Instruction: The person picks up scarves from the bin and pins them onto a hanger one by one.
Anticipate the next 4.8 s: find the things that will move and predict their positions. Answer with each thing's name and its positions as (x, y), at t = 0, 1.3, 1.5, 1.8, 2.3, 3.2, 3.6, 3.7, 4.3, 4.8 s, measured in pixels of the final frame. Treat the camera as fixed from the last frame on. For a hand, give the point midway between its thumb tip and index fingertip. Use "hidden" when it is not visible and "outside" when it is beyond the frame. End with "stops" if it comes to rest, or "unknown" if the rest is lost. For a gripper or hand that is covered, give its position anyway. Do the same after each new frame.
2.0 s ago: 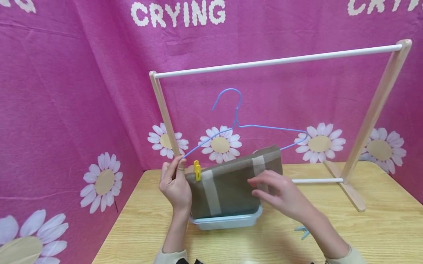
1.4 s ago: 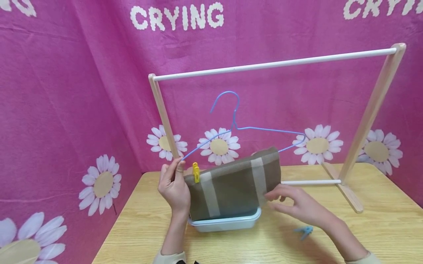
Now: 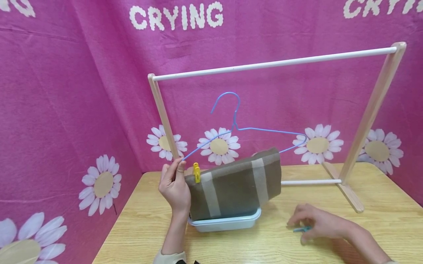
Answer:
blue wire hanger: (235, 130) (236, 130) (236, 130) (236, 130) (239, 131) (245, 135) (246, 137) (246, 138) (244, 133) (247, 136)
olive striped scarf: (232, 188) (232, 189) (232, 188) (232, 189) (233, 189) (236, 192) (236, 193) (237, 193) (238, 192) (240, 192)
blue clothespin: (303, 230) (290, 207) (287, 199) (281, 189) (274, 169) (260, 161) (261, 168) (260, 170) (262, 160) (264, 162)
right hand: (293, 228) (281, 204) (279, 197) (276, 187) (274, 168) (262, 154) (262, 161) (261, 161) (270, 156) (301, 150)

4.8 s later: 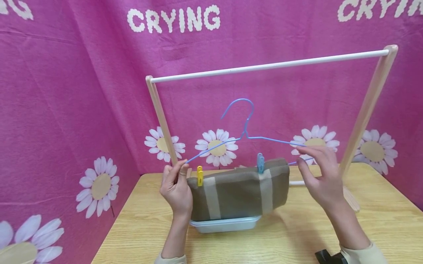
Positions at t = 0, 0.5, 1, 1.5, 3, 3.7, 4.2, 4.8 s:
blue wire hanger: (245, 137) (247, 139) (247, 138) (255, 128) (266, 115) (281, 88) (296, 71) (306, 75)
olive striped scarf: (237, 192) (238, 193) (240, 195) (243, 191) (249, 181) (261, 162) (278, 145) (291, 145)
blue clothespin: (260, 163) (262, 165) (263, 167) (268, 162) (275, 152) (289, 130) (304, 113) (314, 115)
yellow clothespin: (200, 175) (200, 176) (202, 175) (207, 163) (214, 146) (226, 123) (243, 106) (257, 107)
left hand: (192, 161) (193, 162) (193, 158) (183, 159) stops
right hand: (297, 151) (302, 150) (308, 152) (314, 150) (325, 143) (344, 120) (361, 102) (371, 104)

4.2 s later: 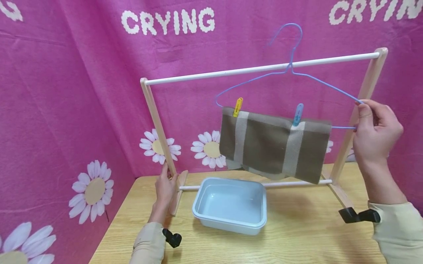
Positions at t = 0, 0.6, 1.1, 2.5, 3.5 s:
blue wire hanger: (290, 73) (300, 77) (301, 83) (298, 100) (299, 99)
olive striped scarf: (273, 146) (286, 146) (286, 150) (285, 160) (286, 161)
blue clothespin: (298, 114) (308, 116) (310, 121) (308, 135) (308, 135)
yellow clothespin: (238, 107) (252, 109) (253, 113) (255, 125) (257, 124)
right hand: (353, 103) (363, 105) (365, 112) (358, 130) unknown

